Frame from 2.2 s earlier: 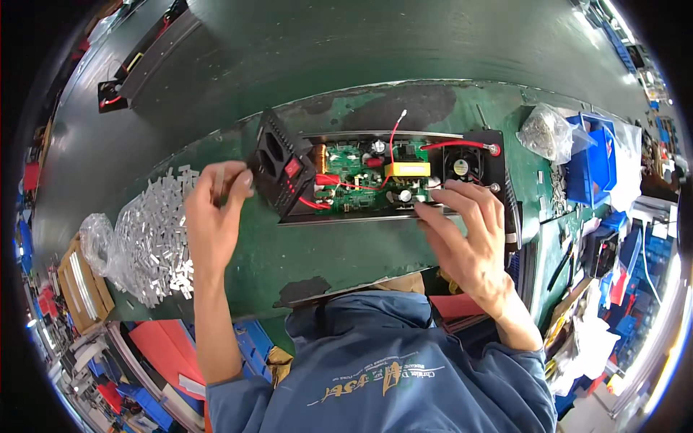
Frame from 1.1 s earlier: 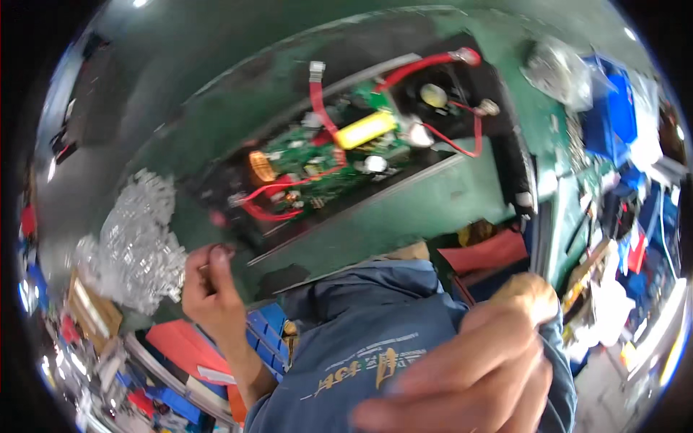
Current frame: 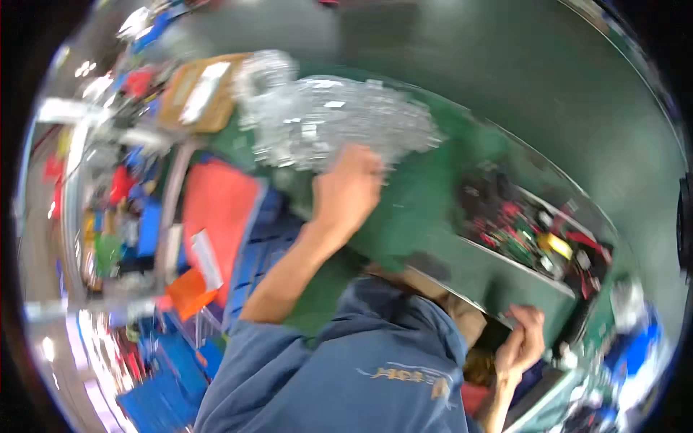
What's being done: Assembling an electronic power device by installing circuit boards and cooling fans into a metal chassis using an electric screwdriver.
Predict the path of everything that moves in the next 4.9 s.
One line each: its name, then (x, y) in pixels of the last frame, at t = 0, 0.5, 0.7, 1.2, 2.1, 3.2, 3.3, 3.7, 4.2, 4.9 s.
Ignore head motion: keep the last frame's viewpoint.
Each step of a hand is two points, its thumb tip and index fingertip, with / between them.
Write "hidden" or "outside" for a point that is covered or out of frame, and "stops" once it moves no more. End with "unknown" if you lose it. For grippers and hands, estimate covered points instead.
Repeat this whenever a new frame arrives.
black electric screwdriver: (574, 325) (574, 325) (574, 325) (574, 325) (574, 325) (574, 325) (574, 325) (574, 325) (582, 313) (533, 343)
metal tweezers: hidden hidden (458, 321) hidden hidden (524, 263) (524, 267) (529, 264) (516, 269) (519, 272)
small flat metal clamp plate: hidden (414, 217) (487, 313) (560, 314) (563, 309) (532, 298) (529, 298) (537, 303) (546, 271) hidden
left hand: (370, 173)/(370, 166) (396, 216)/(401, 205) (474, 312)/(489, 297) (484, 278)/(492, 254) (470, 263)/(481, 248) (531, 268)/(531, 267) (531, 275)/(532, 259) (532, 276)/(532, 261) (516, 265)/(526, 257) (522, 270)/(536, 262)
right hand: (519, 322)/(513, 309) (537, 338)/(544, 325) (482, 326)/(494, 307) (564, 318)/(565, 313) (563, 311)/(568, 308) (532, 306)/(539, 297) (532, 305)/(536, 297) (531, 309)/(537, 299) (566, 338)/(575, 332) (503, 360)/(522, 354)

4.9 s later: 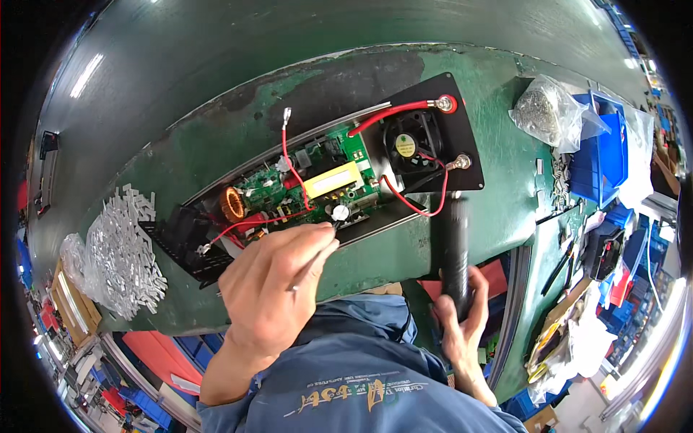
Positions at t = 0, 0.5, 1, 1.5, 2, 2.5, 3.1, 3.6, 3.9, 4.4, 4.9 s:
black electric screwdriver: (457, 254) (385, 300) (389, 302) (388, 304) (388, 304) (389, 303) (384, 305) stops
right hand: (434, 300)/(455, 271) (373, 341)/(391, 309) (412, 332)/(388, 316) (423, 334)/(388, 316) (422, 330)/(389, 313) (424, 330)/(390, 313) (410, 333)/(392, 311) (403, 332)/(390, 310) (404, 335)/(384, 314) (403, 335)/(382, 311) (415, 334)/(381, 314)

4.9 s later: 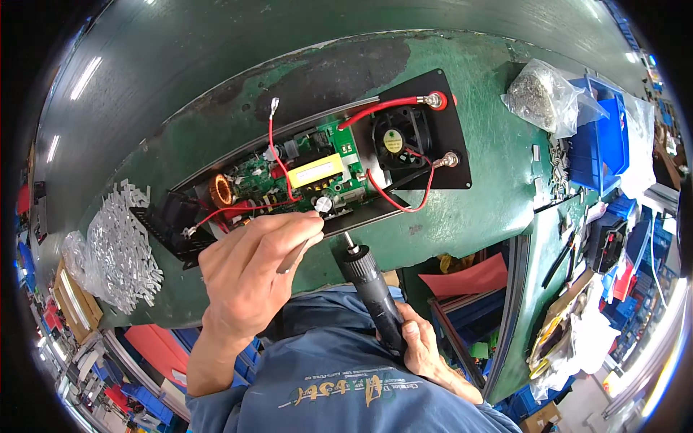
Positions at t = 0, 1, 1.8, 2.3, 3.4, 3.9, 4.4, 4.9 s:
black metal inverter chassis with circuit board and fan: (301, 179) (301, 179) (301, 179) (301, 179) (283, 193) (283, 205) (258, 216) (281, 204)
black electric screwdriver: (375, 296) (376, 303) (372, 305) (408, 302) (485, 140) stops
metal tweezers: (297, 251) (277, 276) (312, 277) (314, 314) hidden (264, 279) hidden hidden
left hand: (313, 236)/(310, 220) (282, 261)/(283, 237) (305, 251)/(314, 222) (317, 256)/(312, 238) (258, 234)/(233, 228) (266, 272)/(254, 260) (233, 250)/(207, 174) (232, 267)/(226, 167)
right hand: (409, 325)/(377, 306) (375, 346)/(369, 319) (404, 316)/(356, 317) (438, 322)/(396, 308) (477, 266)/(469, 245) (316, 273)/(284, 252) (343, 172)/(346, 165) (398, 259)/(403, 253)

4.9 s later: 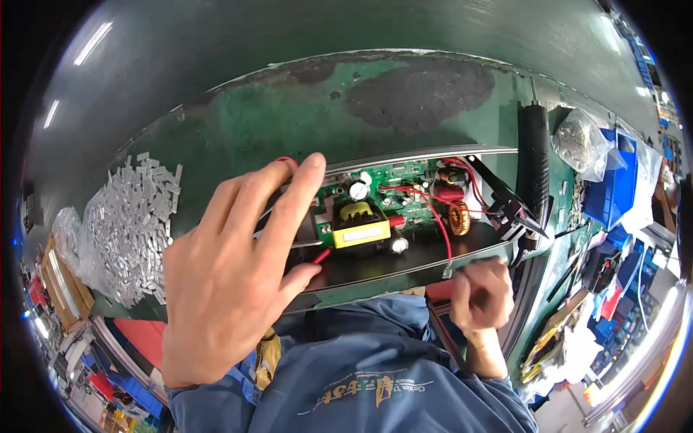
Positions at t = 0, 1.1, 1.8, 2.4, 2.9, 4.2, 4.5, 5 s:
black metal inverter chassis with circuit board and fan: (384, 220) (368, 228) (355, 223) (353, 203) (353, 203) (351, 204) (357, 205) (350, 206)
black electric screwdriver: (534, 173) (534, 173) (534, 173) (505, 240) (397, 306) (485, 288) (539, 182) (539, 182)
metal tweezers: hidden hidden hidden (302, 368) (357, 285) (360, 282) (367, 281) (369, 289)
left hand: (293, 276)/(322, 167) (268, 257)/(287, 186) (302, 227)/(294, 202) (307, 297)/(311, 283) (355, 269)/(355, 251) (348, 269)/(361, 247) (354, 267)/(365, 247) (352, 268)/(359, 245)
right hand: (452, 272)/(466, 269) (448, 250)/(478, 234) (436, 332)/(440, 336) (476, 283)/(507, 253) (382, 347)/(396, 314) (455, 319)/(468, 303) (497, 253)/(530, 225) (402, 211)/(398, 181)

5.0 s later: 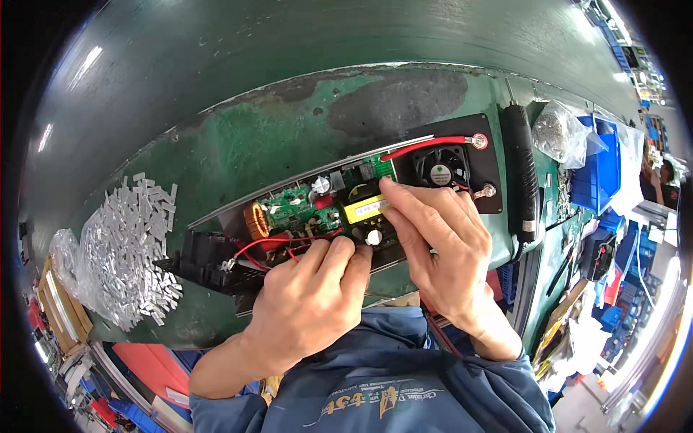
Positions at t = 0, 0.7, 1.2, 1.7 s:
black electric screwdriver: (521, 171) (521, 171) (521, 171) (514, 223)
right hand: (393, 215)/(385, 184) (383, 226)/(374, 189) (444, 230)/(450, 203) (489, 264)/(519, 237)

